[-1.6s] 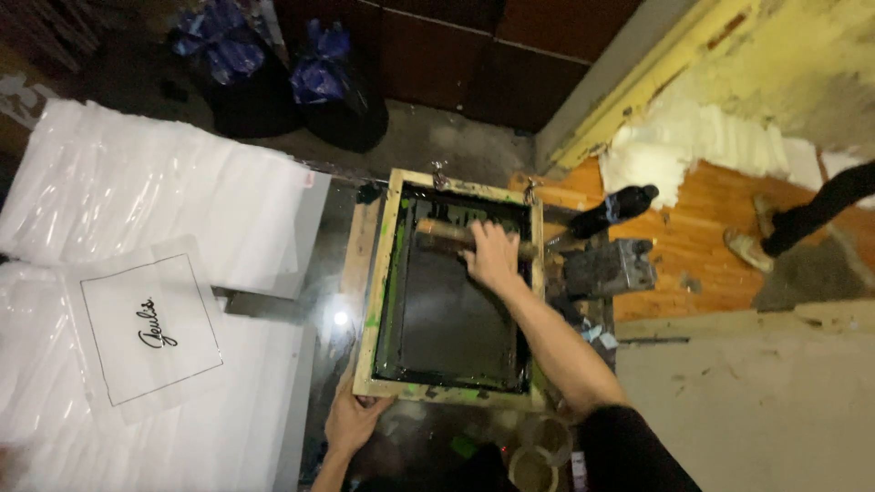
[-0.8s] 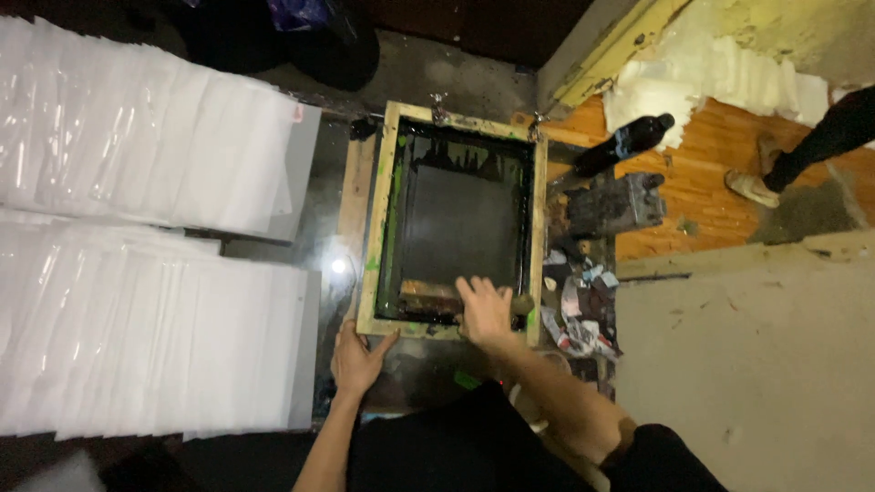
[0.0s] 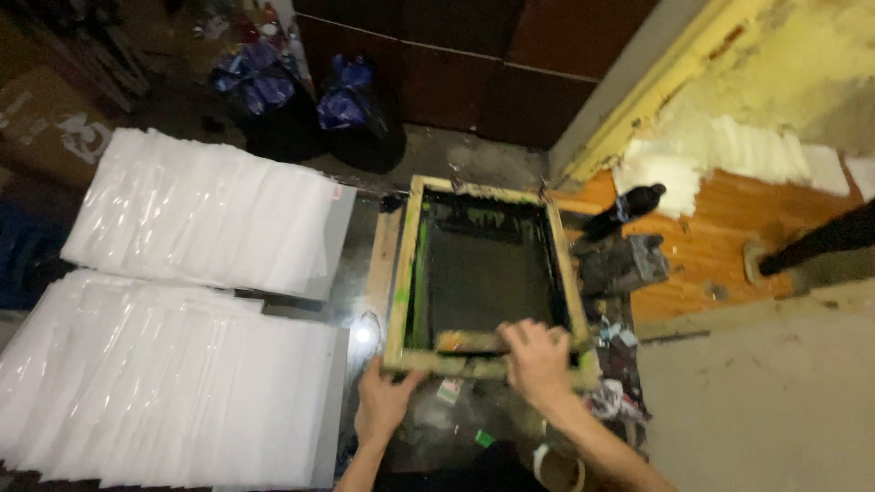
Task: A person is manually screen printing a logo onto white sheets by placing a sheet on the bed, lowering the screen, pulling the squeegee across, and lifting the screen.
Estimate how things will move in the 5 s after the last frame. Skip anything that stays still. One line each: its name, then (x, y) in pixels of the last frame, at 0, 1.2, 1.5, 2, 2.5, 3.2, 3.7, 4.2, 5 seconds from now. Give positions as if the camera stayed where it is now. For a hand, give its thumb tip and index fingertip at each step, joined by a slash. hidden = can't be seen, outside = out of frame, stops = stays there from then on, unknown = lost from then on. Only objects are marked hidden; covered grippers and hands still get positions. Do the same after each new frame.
wooden squeegee: (500, 342) (575, 78) (593, 90) (578, 105) (575, 102) (576, 119) (535, 281) (484, 208) (475, 312)
wooden screen printing frame: (487, 277) (523, 160) (554, 155) (539, 170) (542, 167) (539, 183) (498, 252) (471, 286) (472, 275)
white plastic sheet: hidden hidden (339, 384) (498, 263) (501, 262) (497, 297) (497, 297) hidden hidden
left hand: (420, 365)/(401, 356) (251, 388)/(226, 363) (348, 409)/(356, 382) (495, 316)/(488, 287) (500, 319)/(493, 289) (450, 339)/(439, 306) (446, 359)/(418, 319) (419, 384)/(404, 364) (410, 384)/(389, 371)
right hand: (509, 352)/(503, 325) (597, 113)/(611, 66) (594, 114)/(619, 71) (582, 139)/(600, 98) (578, 130)/(598, 92) (589, 148)/(603, 106) (558, 290)/(556, 266) (488, 224)/(485, 199) (478, 325)/(475, 302)

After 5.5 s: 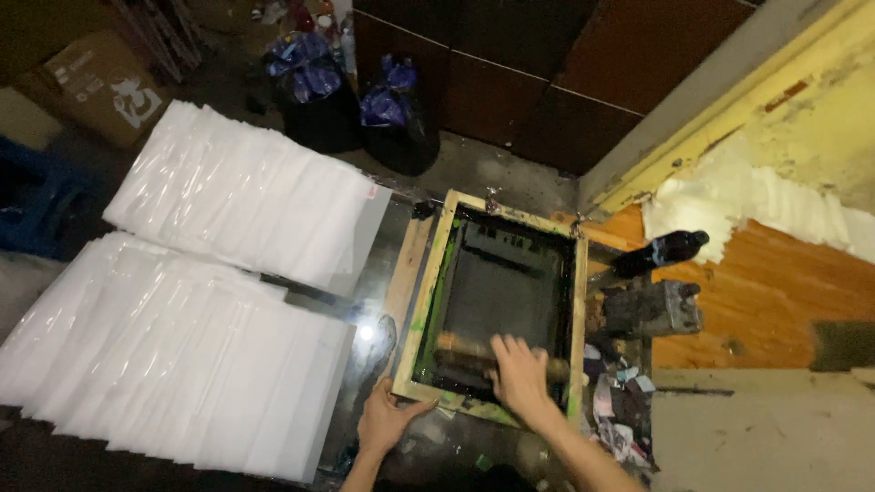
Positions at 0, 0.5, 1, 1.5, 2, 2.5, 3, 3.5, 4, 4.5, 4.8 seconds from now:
wooden squeegee: (500, 358) (628, 202) (632, 127) (634, 136) (630, 159) (627, 161) (506, 300) (488, 367) (483, 385) (502, 268) (526, 359)
wooden screen printing frame: (500, 309) (570, 251) (569, 198) (566, 207) (579, 221) (579, 222) (490, 310) (489, 314) (488, 312) (490, 316) (512, 295)
white plastic sheet: hidden (489, 329) (285, 325) (187, 311) stops
white plastic sheet: hidden hidden hidden (335, 407) (480, 314) (485, 322) hidden hidden hidden hidden hidden
left hand: (432, 399)/(394, 397) (436, 345)/(423, 344) (225, 383)/(226, 390) (359, 444)/(366, 411) (511, 358)/(508, 326) (518, 368)/(513, 333) (436, 403)/(435, 402) (433, 403)/(435, 403) (430, 406)/(428, 403) (426, 408)/(427, 402) (447, 403)/(446, 398)
right hand: (495, 365)/(496, 335) (633, 247)/(650, 200) (649, 178)/(643, 170) (643, 174)/(673, 135) (632, 191)/(657, 155) (630, 195)/(655, 158) (506, 311)/(502, 290) (488, 377)/(489, 340) (480, 402)/(482, 368) (493, 289)/(498, 259) (538, 377)/(535, 344)

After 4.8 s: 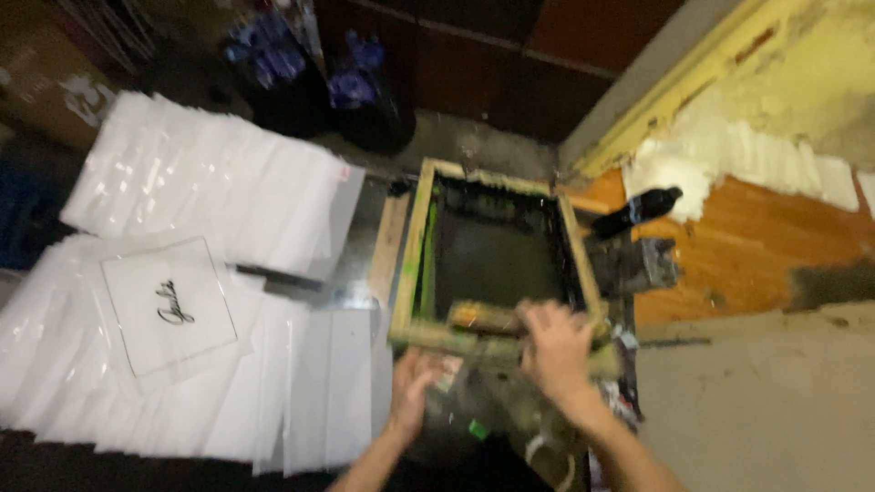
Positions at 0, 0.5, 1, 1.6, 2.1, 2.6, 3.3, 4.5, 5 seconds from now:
wooden squeegee: (517, 321) (608, 126) (616, 104) (607, 110) (608, 106) (606, 104) (499, 223) (481, 277) (498, 309)
wooden screen printing frame: (499, 260) (566, 197) (568, 175) (567, 183) (566, 172) (560, 170) (477, 278) (477, 273) (491, 272)
white plastic sheet: hidden (480, 295) (431, 268) (277, 188) (277, 188) (277, 188) (277, 188) hidden hidden
white plastic sheet: hidden hidden hidden (343, 386) (450, 317) (476, 289) hidden hidden hidden
left hand: (443, 369)/(441, 365) (430, 314)/(423, 318) (385, 301)/(383, 309) (343, 353)/(331, 321) (473, 334)/(474, 307) (500, 302)/(498, 277) (419, 371)/(415, 374) (411, 385)/(409, 378) (417, 377)/(415, 364)
right hand: (530, 338)/(524, 306) (615, 167)/(634, 120) (616, 135)/(643, 93) (609, 139)/(637, 102) (604, 131)/(635, 91) (603, 126)/(630, 92) (505, 232)/(492, 216) (483, 298)/(480, 267) (501, 315)/(498, 290)

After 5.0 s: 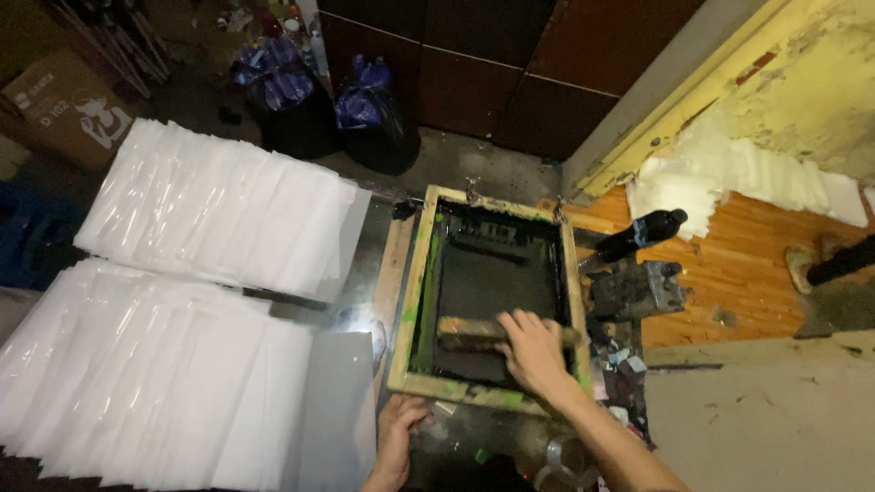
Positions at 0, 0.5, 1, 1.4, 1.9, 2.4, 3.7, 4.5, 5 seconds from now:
wooden squeegee: (503, 335) (596, 189) (607, 137) (610, 141) (596, 155) (597, 181) (488, 353) (492, 239) (579, 252)
wooden screen printing frame: (495, 298) (545, 234) (558, 204) (567, 204) (555, 215) (551, 230) (482, 300) (479, 303) (524, 258)
white plastic sheet: hidden (479, 314) (209, 314) (185, 324) (185, 324) (185, 324) (185, 324) hidden hidden
white plastic sheet: (328, 410) (328, 410) (328, 410) (358, 414) (477, 312) (483, 313) hidden hidden (487, 338)
left hand: (422, 405)/(419, 391) (430, 346)/(424, 353) (182, 379)/(155, 391) (380, 432)/(381, 401) (503, 337)/(497, 306) (501, 339)/(491, 309) (419, 398)/(392, 392) (414, 394)/(396, 390) (421, 305)/(417, 290)
right hand: (506, 341)/(503, 316) (608, 232)/(619, 185) (624, 177)/(643, 137) (619, 174)/(638, 135) (608, 182)/(625, 146) (599, 221)/(612, 184) (486, 373)/(486, 341) (491, 259)/(489, 233) (598, 293)/(605, 257)

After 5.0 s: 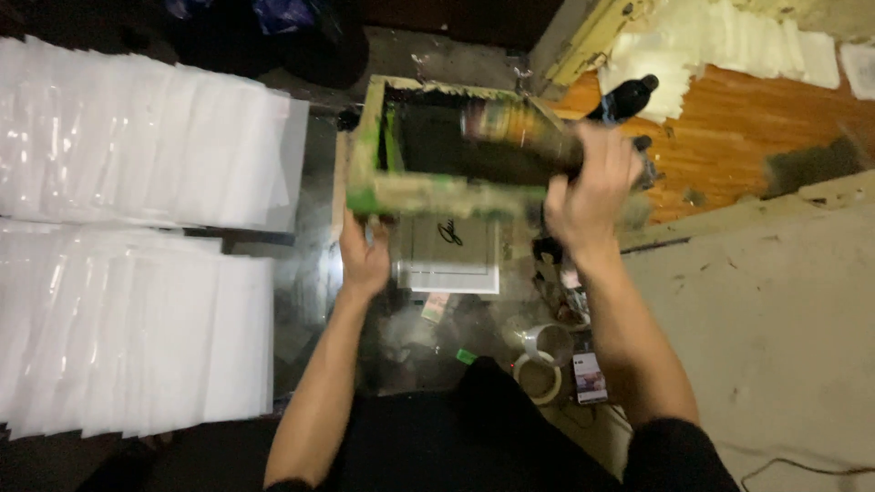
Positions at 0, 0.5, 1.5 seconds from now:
wooden squeegee: (540, 137) (578, 14) (591, 13)
wooden screen printing frame: (481, 153) (511, 100) (519, 90)
white plastic sheet: (453, 246) (418, 231) (151, 290)
left hand: (378, 220)/(373, 205) (362, 272)/(363, 289) (452, 284)/(445, 259)
right hand: (562, 181)/(568, 138) (586, 55)/outside (586, 33)/outside

